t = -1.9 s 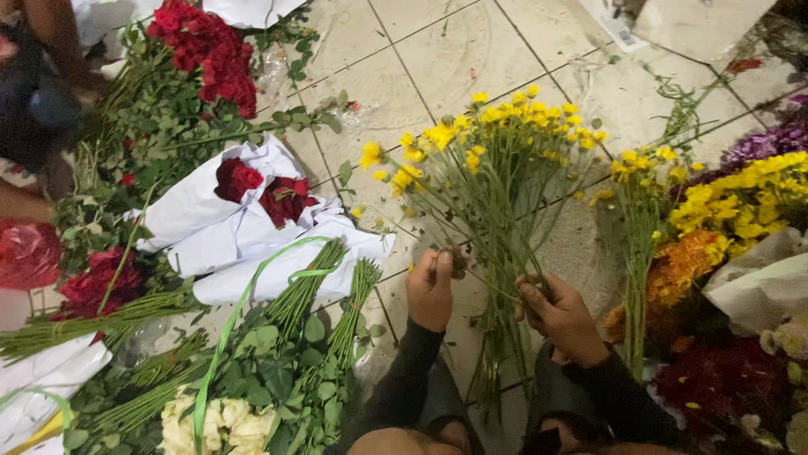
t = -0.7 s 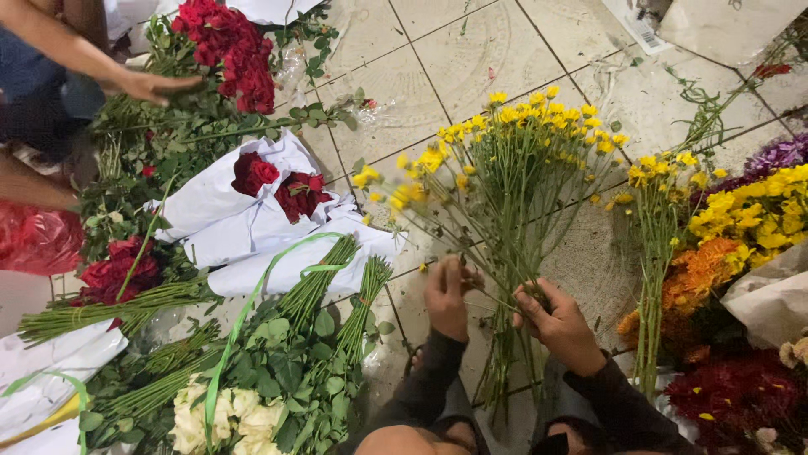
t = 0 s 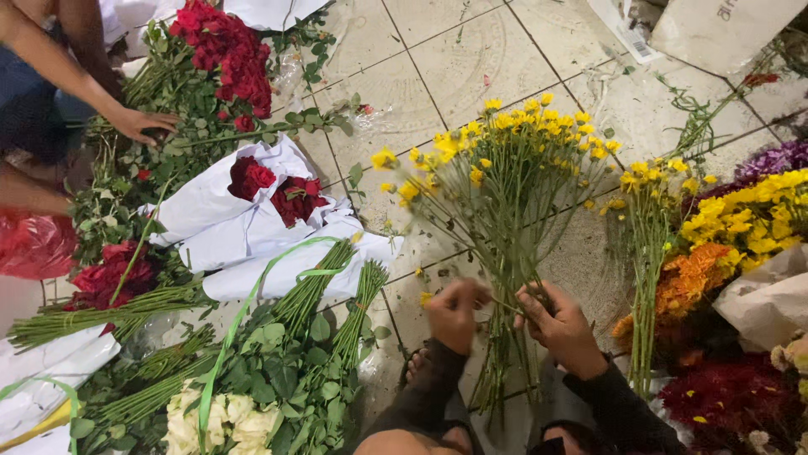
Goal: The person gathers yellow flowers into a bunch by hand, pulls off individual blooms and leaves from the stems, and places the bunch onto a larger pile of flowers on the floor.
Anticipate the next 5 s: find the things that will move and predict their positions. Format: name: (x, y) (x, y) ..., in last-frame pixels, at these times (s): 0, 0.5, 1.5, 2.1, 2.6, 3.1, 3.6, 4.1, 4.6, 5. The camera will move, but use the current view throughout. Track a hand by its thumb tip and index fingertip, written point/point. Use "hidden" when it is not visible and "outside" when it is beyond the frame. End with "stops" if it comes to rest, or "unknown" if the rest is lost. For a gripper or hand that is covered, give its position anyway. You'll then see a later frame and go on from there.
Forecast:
small bunch of yellow flowers: (462, 221) (452, 238) (456, 244) (449, 244) (452, 242) (453, 246) (460, 245) (456, 246) (461, 239) (483, 214)
left hand: (471, 281)/(486, 292) (446, 265)/(443, 275) (459, 259)/(445, 246) (431, 250)/(430, 259) (435, 244)/(429, 261) (440, 258)/(443, 279) (435, 260)/(440, 282) (437, 254)/(422, 251) (467, 275)/(457, 266) (469, 270)/(461, 262)
right hand: (522, 296)/(517, 302) (514, 298)/(511, 308) (510, 307)/(508, 300) (508, 308)/(503, 303) (510, 309)/(504, 306) (510, 311)/(504, 306) (514, 301)/(506, 298) (509, 302)/(501, 298) (512, 301)/(505, 292) (530, 295)/(520, 287)

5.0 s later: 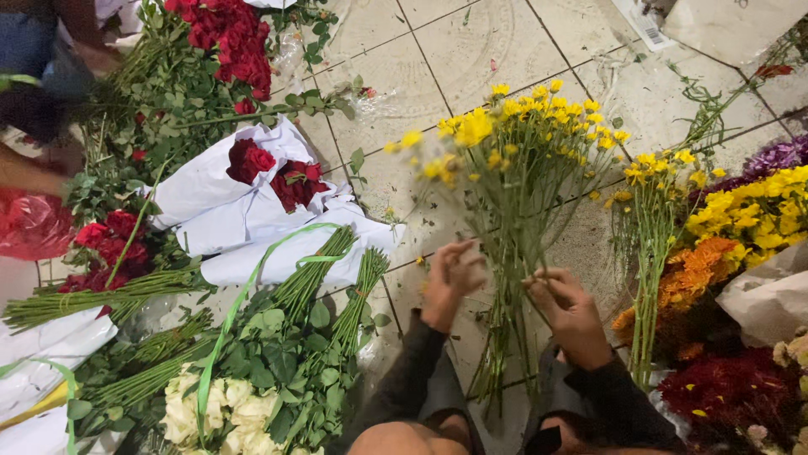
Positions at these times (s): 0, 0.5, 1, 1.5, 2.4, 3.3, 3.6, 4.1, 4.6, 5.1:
small bunch of yellow flowers: (486, 202) (495, 248) (473, 257) (466, 260) (453, 275) (470, 282) (476, 287) (475, 289) (480, 286) (480, 282)
left hand: (470, 259)/(462, 250) (482, 278)/(471, 267) (488, 260)/(482, 252) (490, 267)/(475, 259) (478, 265)/(477, 278) (490, 285)/(488, 274) (516, 302)/(513, 282) (509, 298)/(502, 280) (509, 293)/(509, 285) (503, 294)/(504, 286)
right hand: (532, 285)/(522, 277) (534, 289)/(529, 288) (517, 299)/(505, 321) (487, 249)/(487, 242) (481, 289)/(489, 288) (501, 278)/(502, 270) (489, 263)/(488, 258) (497, 269)/(495, 275) (505, 280)/(496, 274) (529, 268)/(524, 279)

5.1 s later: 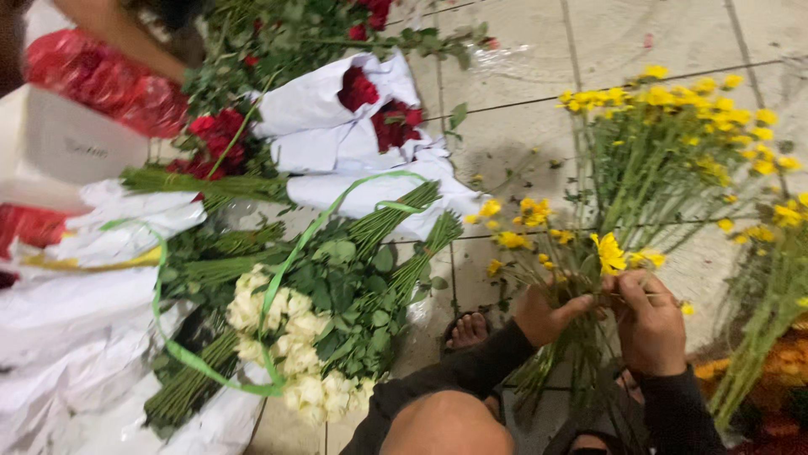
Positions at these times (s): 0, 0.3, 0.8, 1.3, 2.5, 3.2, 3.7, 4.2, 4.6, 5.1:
small bunch of yellow flowers: (562, 278) (548, 271) (512, 253) (480, 232) (732, 170) (624, 195) hidden hidden hidden hidden
left hand: (586, 298)/(588, 290) (571, 281)/(567, 281) (529, 241)/(540, 275) (484, 213)/(499, 223) (573, 275)/(584, 274) (577, 316)/(570, 301) (568, 318)/(567, 309) (566, 319)/(564, 305) (568, 318)/(564, 308) (549, 306)/(544, 302)
right hand: (625, 280)/(614, 290) (607, 273)/(591, 284) (575, 299)/(574, 307) (553, 331)/(536, 327) (643, 264)/(618, 266) (571, 280)/(577, 275) (564, 288)/(578, 281) (564, 289)/(574, 281) (563, 290)/(573, 284) (589, 287)/(583, 293)

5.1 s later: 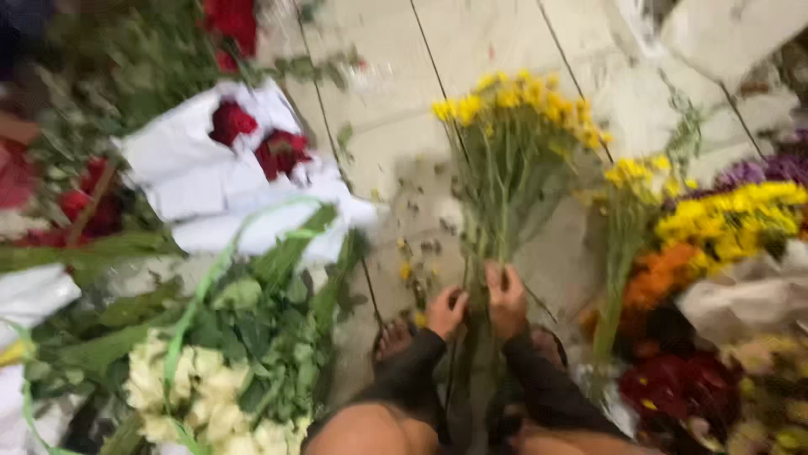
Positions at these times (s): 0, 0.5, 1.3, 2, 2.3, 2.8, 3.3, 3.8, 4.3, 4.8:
single yellow flower stem: hidden hidden (448, 195) (331, 128) (422, 164) (508, 247) (476, 242) (379, 204) (471, 242) (473, 226)
left hand: (464, 285)/(460, 283) (452, 273)/(452, 274) (450, 266)/(454, 261) (348, 238)/(362, 232) (374, 296)/(388, 298) (415, 343)/(422, 340) (466, 262)/(468, 255) (389, 202)/(405, 208) (466, 252)/(471, 249) (453, 254)/(466, 264)
right hand: (489, 260)/(486, 266) (495, 258)/(490, 262) (487, 264)/(479, 268) (490, 273)/(498, 260) (505, 252)/(501, 244) (557, 205)/(556, 203) (502, 248)/(500, 236) (450, 372)/(457, 364) (445, 296)/(437, 299) (456, 282)/(453, 294)

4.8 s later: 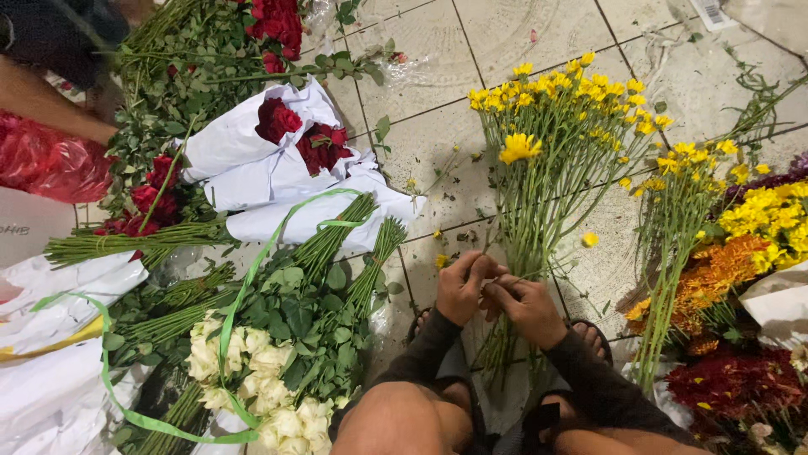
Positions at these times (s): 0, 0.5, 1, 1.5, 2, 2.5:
single yellow flower stem: (505, 227) (447, 215) (591, 203) hidden hidden hidden
left hand: (484, 255)/(497, 265) (443, 239)/(464, 243) (472, 261)/(473, 254) (499, 305)/(491, 302) (496, 304)/(491, 299) (495, 299)/(488, 293)
right hand: (488, 284)/(484, 296) (452, 338)/(447, 335) (549, 247)/(534, 252) (542, 244)/(549, 233) (503, 248)/(510, 245) (491, 253)/(497, 245)

